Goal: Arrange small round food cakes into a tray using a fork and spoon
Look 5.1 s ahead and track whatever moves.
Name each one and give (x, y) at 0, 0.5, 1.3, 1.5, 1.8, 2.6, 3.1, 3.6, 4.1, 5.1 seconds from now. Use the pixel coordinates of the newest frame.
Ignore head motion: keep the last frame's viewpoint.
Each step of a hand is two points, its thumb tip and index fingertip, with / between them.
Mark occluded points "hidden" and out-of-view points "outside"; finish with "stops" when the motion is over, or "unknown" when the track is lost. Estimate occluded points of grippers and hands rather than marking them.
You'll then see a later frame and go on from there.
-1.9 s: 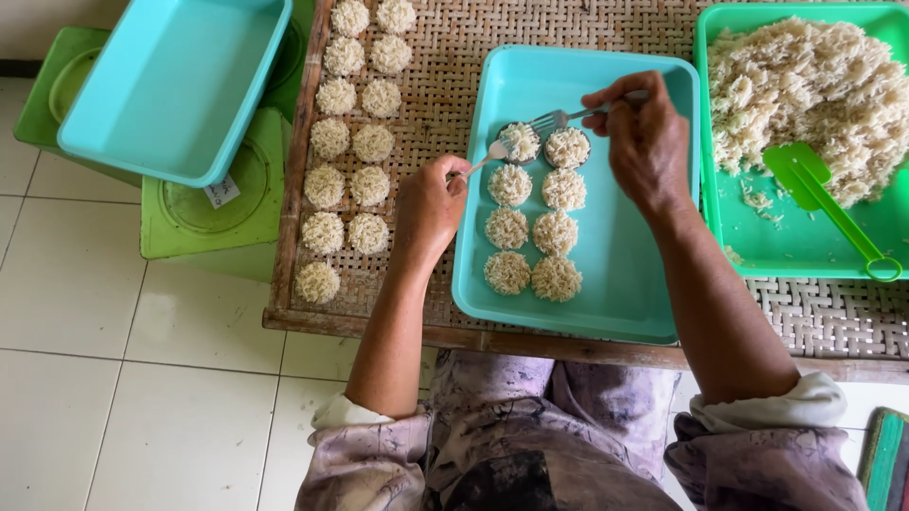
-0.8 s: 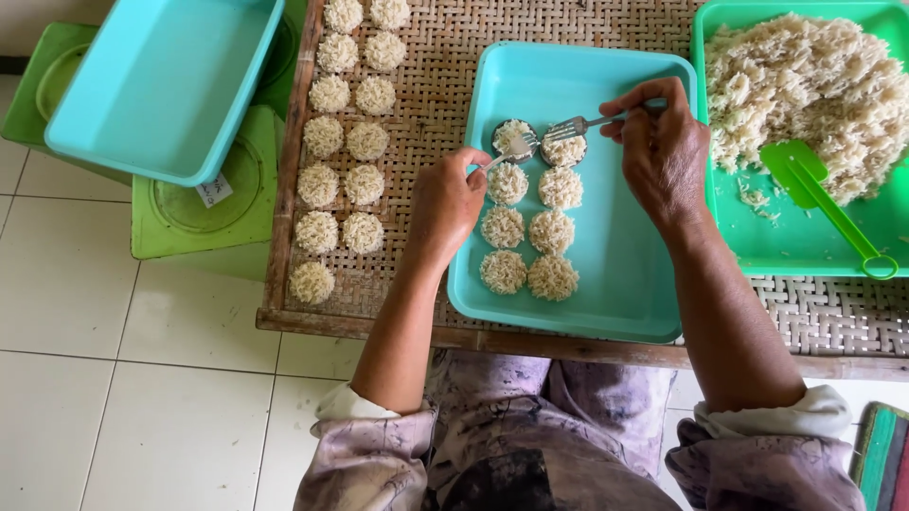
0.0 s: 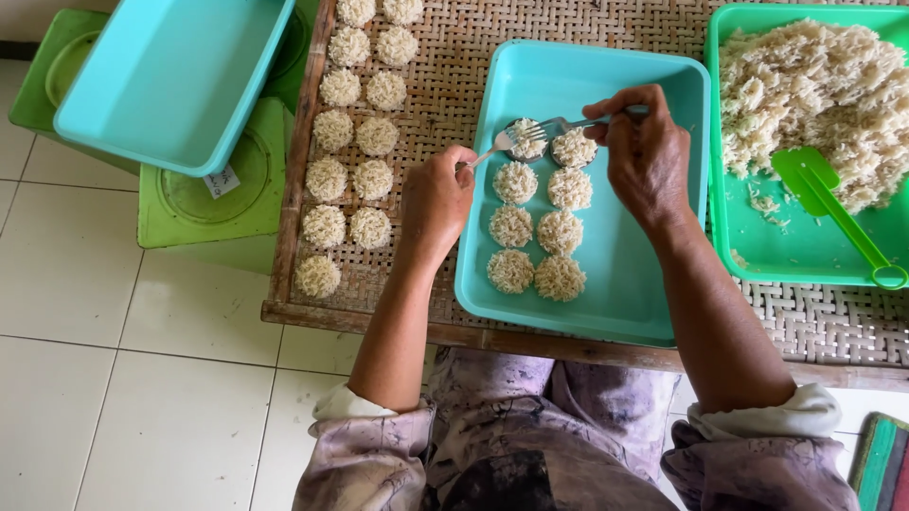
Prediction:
metal fork: (585, 122) (596, 125) (554, 124) (577, 123) (592, 107) (570, 109) (577, 110) (566, 116) (603, 119) (589, 124)
small metal spoon: (486, 155) (493, 155) (464, 150) (482, 155) (480, 154) (481, 156) (483, 146) (475, 158) (486, 157) (485, 160)
left hand: (466, 172)/(469, 160) (472, 172)/(476, 162) (446, 172)/(448, 158) (462, 169)/(465, 162) (460, 169)/(464, 162) (462, 174)/(465, 160) (464, 164)/(469, 153) (458, 173)/(460, 164) (465, 176)/(469, 166) (464, 175)/(468, 165)
right hand: (624, 116)/(615, 109) (634, 123)/(625, 112) (583, 118)/(575, 116) (611, 117)/(602, 108) (631, 104)/(622, 95) (609, 100)/(601, 92) (617, 102)/(611, 93) (602, 105)/(592, 99) (640, 109)/(633, 101) (627, 120)/(620, 110)

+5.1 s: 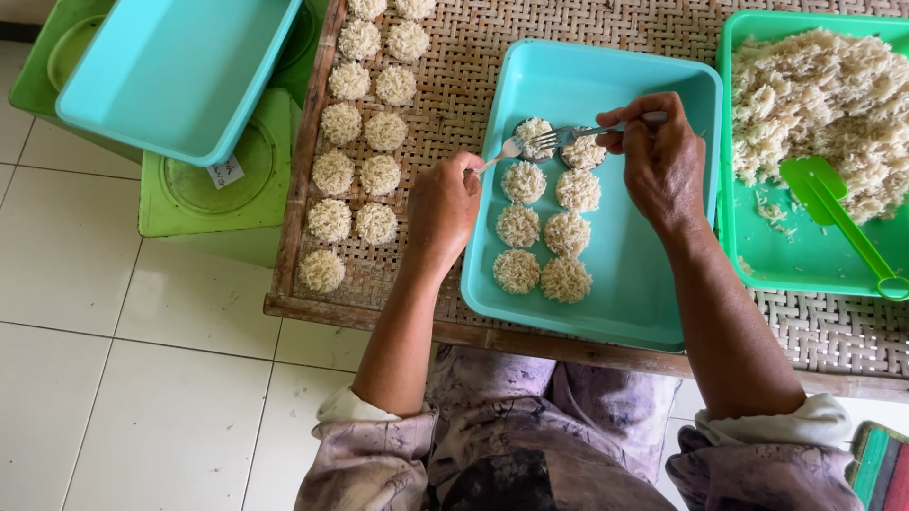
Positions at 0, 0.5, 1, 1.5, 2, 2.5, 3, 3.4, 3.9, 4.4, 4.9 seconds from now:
metal fork: (599, 129) (606, 122) (575, 120) (607, 119) (582, 110) (606, 104) (585, 117) (609, 118) (622, 128) (596, 131) (606, 123)
left hand: (472, 177)/(476, 167) (469, 175)/(473, 169) (469, 176)/(473, 168) (477, 173)/(481, 165) (475, 171)/(479, 161) (481, 164)/(484, 154) (478, 162)/(482, 154) (473, 171)/(477, 158) (467, 174)/(469, 164) (487, 183)/(495, 172) (480, 176)/(489, 164)
right hand: (638, 127)/(632, 117) (640, 120)/(632, 114) (611, 118)/(604, 110) (642, 114)/(637, 103) (616, 102)/(607, 97) (642, 104)/(632, 95) (621, 111)/(612, 106) (652, 114)/(644, 105) (663, 128)/(656, 116) (639, 128)/(626, 122) (652, 120)/(639, 111)

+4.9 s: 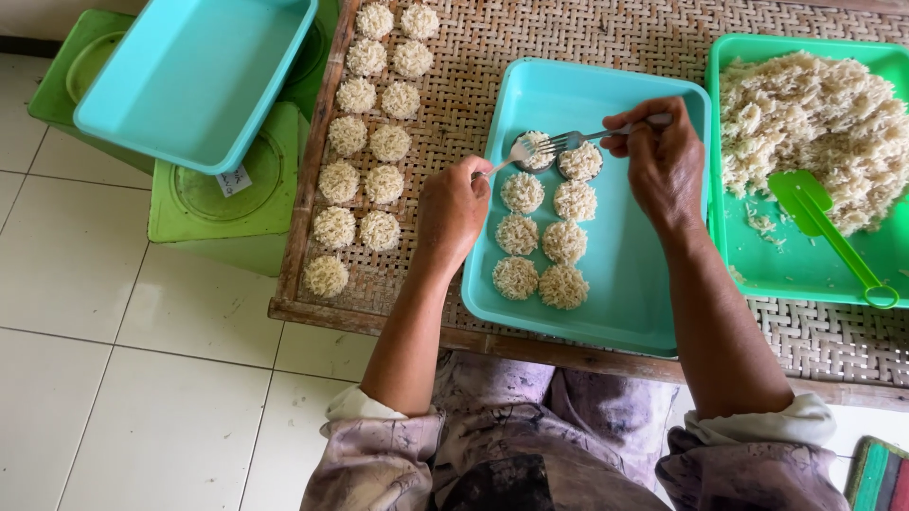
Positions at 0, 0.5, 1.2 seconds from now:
right hand: (643, 130)/(632, 122) (628, 119)/(616, 108) (623, 119)/(615, 114)

